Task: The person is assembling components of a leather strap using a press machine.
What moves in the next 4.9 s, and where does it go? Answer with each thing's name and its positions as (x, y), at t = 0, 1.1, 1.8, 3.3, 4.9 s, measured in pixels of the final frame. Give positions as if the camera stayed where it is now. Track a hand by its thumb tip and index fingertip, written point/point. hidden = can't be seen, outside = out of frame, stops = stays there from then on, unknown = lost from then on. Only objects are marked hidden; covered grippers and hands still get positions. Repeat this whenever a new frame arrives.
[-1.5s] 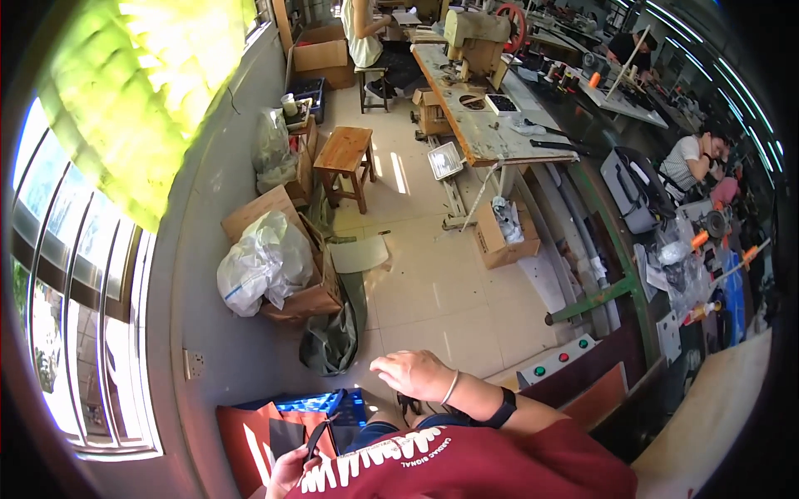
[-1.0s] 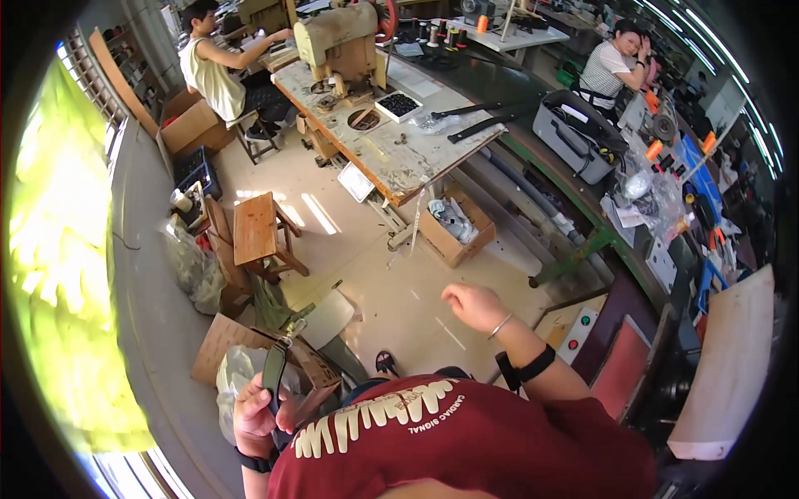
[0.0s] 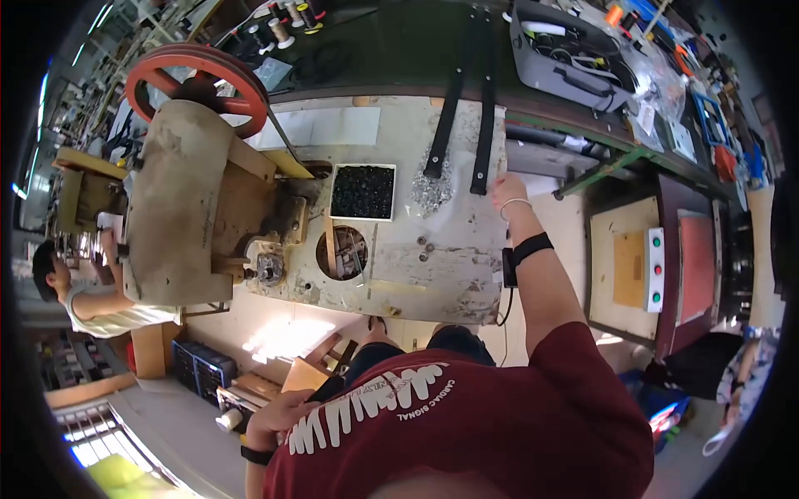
black leather strap with metal clasp: hidden (268, 312) (247, 298) (262, 352) (298, 341)
left hand: (317, 407)/(326, 405) (265, 349)/(261, 347) (232, 336)/(235, 330) (252, 350)/(255, 351) (279, 348)/(279, 348)
right hand: (492, 187)/(492, 190) (398, 408)/(406, 417) (376, 392)/(382, 396) (335, 331)/(341, 319) (492, 288)/(494, 270)

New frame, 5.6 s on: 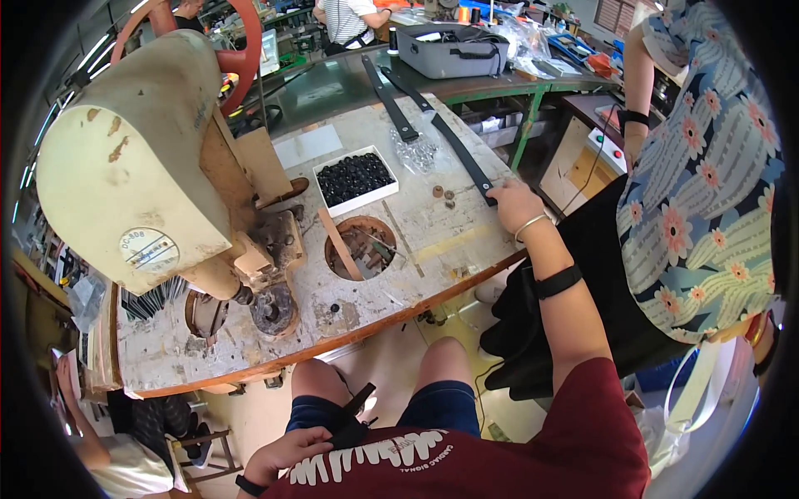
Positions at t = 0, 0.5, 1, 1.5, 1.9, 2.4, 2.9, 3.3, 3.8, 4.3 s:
black leather strap with metal clasp: (347, 425) (345, 428) (344, 434) (336, 431) (364, 401) (392, 385) (400, 380) (388, 376) (387, 371) outside
left hand: (330, 446)/(332, 445) (329, 448)/(331, 448) (327, 451)/(329, 450) (320, 448)/(325, 445) (352, 417)/(351, 413) (379, 398)/(395, 379) (400, 386)/(411, 368) (377, 392)/(388, 373) (380, 398)/(393, 376) outside
right hand: (503, 201)/(492, 190) (486, 194)/(492, 185) (509, 201)/(502, 188) (437, 333)/(431, 323) (383, 400)/(374, 389) (434, 354)/(421, 341) (419, 367)/(424, 362) (448, 311)/(445, 284) (421, 336)/(416, 297) (317, 491)/(304, 478)

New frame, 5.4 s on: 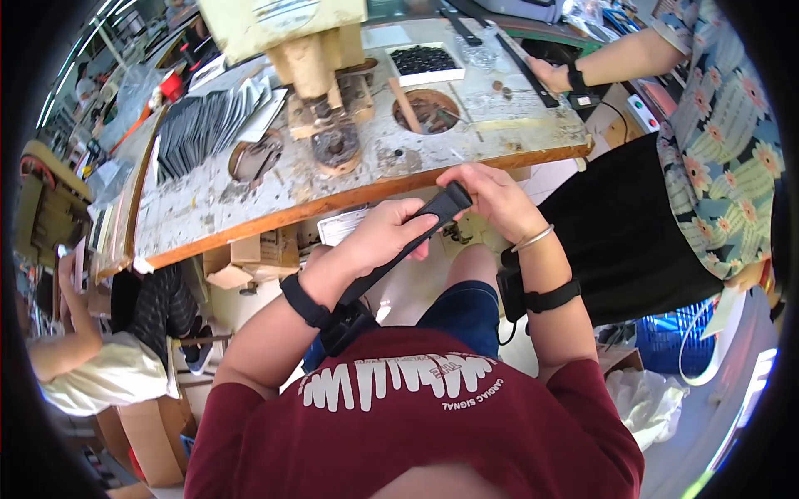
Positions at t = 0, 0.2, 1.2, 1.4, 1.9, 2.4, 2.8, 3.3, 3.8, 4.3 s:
black leather strap with metal clasp: (431, 217) (439, 210) (432, 211) (428, 207) (380, 250) (335, 272) (325, 283) (322, 292) (306, 286) (286, 222)
left hand: (434, 217)/(432, 231) (442, 212)/(441, 226) (427, 216)/(423, 223) (424, 212)/(426, 218) (367, 259)/(370, 260) (327, 290)/(332, 283) (314, 298)/(321, 292) (309, 307)/(317, 299) (297, 300)/(302, 294) (292, 237)/(310, 226)
right hand: (462, 173)/(445, 182) (480, 181)/(467, 180) (562, 122)/(557, 109) (563, 109)/(556, 99) (456, 59)/(458, 60) (438, 67)/(449, 60) (441, 51)/(444, 44) (358, 148)/(359, 137) (359, 146)/(363, 142) (350, 175)/(346, 158)

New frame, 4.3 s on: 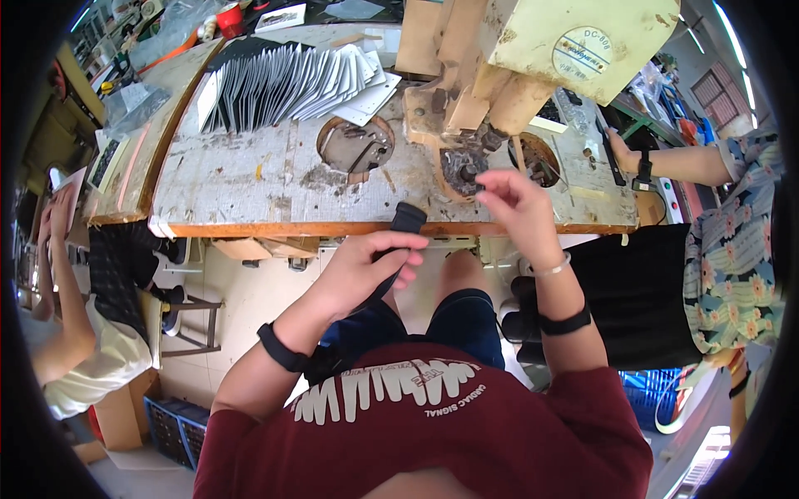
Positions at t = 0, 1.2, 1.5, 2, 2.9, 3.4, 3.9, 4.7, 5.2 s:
black leather strap with metal clasp: (399, 235) (463, 267) (467, 267) (463, 260) (461, 261) (468, 269) (460, 253) (463, 254) (466, 267)
small black snap cap: (478, 187) (484, 283) (483, 287) (479, 279) (475, 286) (475, 293) (475, 275) (478, 272) (478, 288)
left hand: (408, 255)/(426, 247) (473, 278)/(473, 280) (476, 286)/(474, 288) (471, 277)/(471, 277) (463, 286)/(459, 290) (467, 292)/(465, 293) (468, 274)/(463, 278) (473, 277)/(469, 277) (472, 295)/(464, 288)
right hand: (475, 205)/(477, 187) (487, 288)/(482, 273) (487, 289)/(482, 280) (484, 280)/(480, 272) (483, 284)/(482, 285) (480, 293)/(483, 287) (483, 282)/(479, 279) (482, 273)/(482, 270) (479, 288)/(482, 286)

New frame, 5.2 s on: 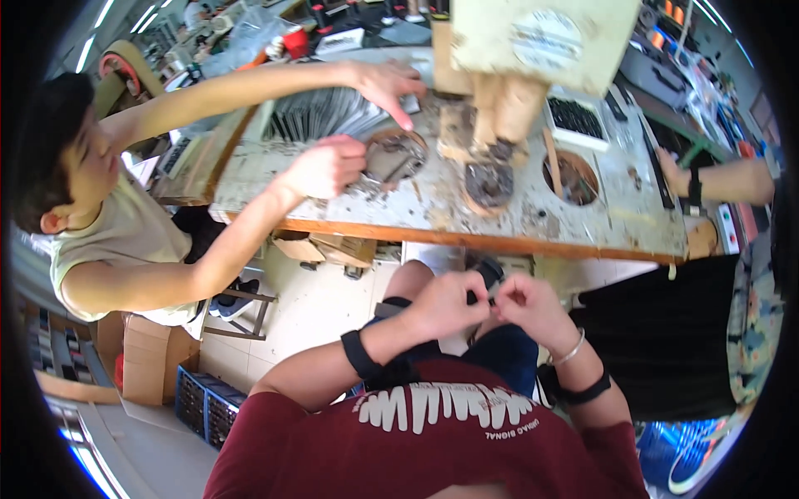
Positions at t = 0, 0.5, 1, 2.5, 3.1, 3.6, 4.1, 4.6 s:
black leather strap with metal clasp: (482, 279) (479, 274) (461, 254) (442, 280) (424, 277) (430, 277) (453, 263) (470, 278)
small black snap cap: (492, 302) (485, 301) (470, 280) (493, 184) (482, 179) stops
left hand: (485, 308)/(478, 301) (482, 303)/(477, 299) (467, 284)/(462, 281) (435, 295)/(449, 251) (420, 294)/(436, 267) (430, 292)/(445, 278) (452, 274)/(465, 263) (470, 281)/(471, 285)
right hand: (495, 303)/(499, 302) (492, 302)/(495, 299) (480, 293)/(483, 279) (507, 186)/(503, 177) (491, 189)/(491, 174) (500, 219)/(496, 206) (630, 180)/(628, 172) (619, 205)/(621, 202)

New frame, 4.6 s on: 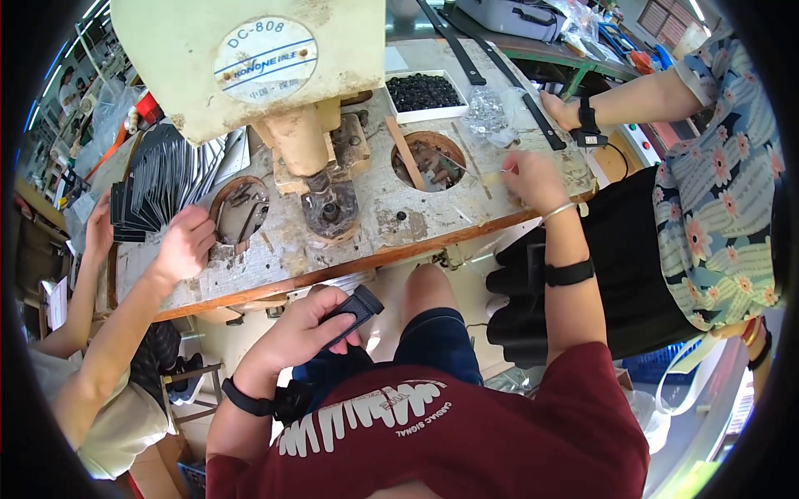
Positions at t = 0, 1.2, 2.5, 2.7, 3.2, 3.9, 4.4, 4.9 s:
black leather strap with metal clasp: (351, 313) (307, 253) (310, 217) (310, 213) (309, 213) (310, 214) (308, 214) (302, 223)
small silver snap fastener: (506, 170) (347, 233) (339, 193) (339, 192) (339, 192) (338, 192) (339, 193) (331, 196)
left hand: (351, 317)/(355, 319) (326, 249)/(335, 240) (326, 198)/(336, 201) (324, 196)/(336, 198) (324, 196)/(336, 199) (325, 198)/(336, 198) (322, 197)/(335, 199) (312, 202)/(325, 201)
right hand: (509, 171)/(511, 168) (351, 239)/(341, 223) (343, 199)/(343, 191) stops

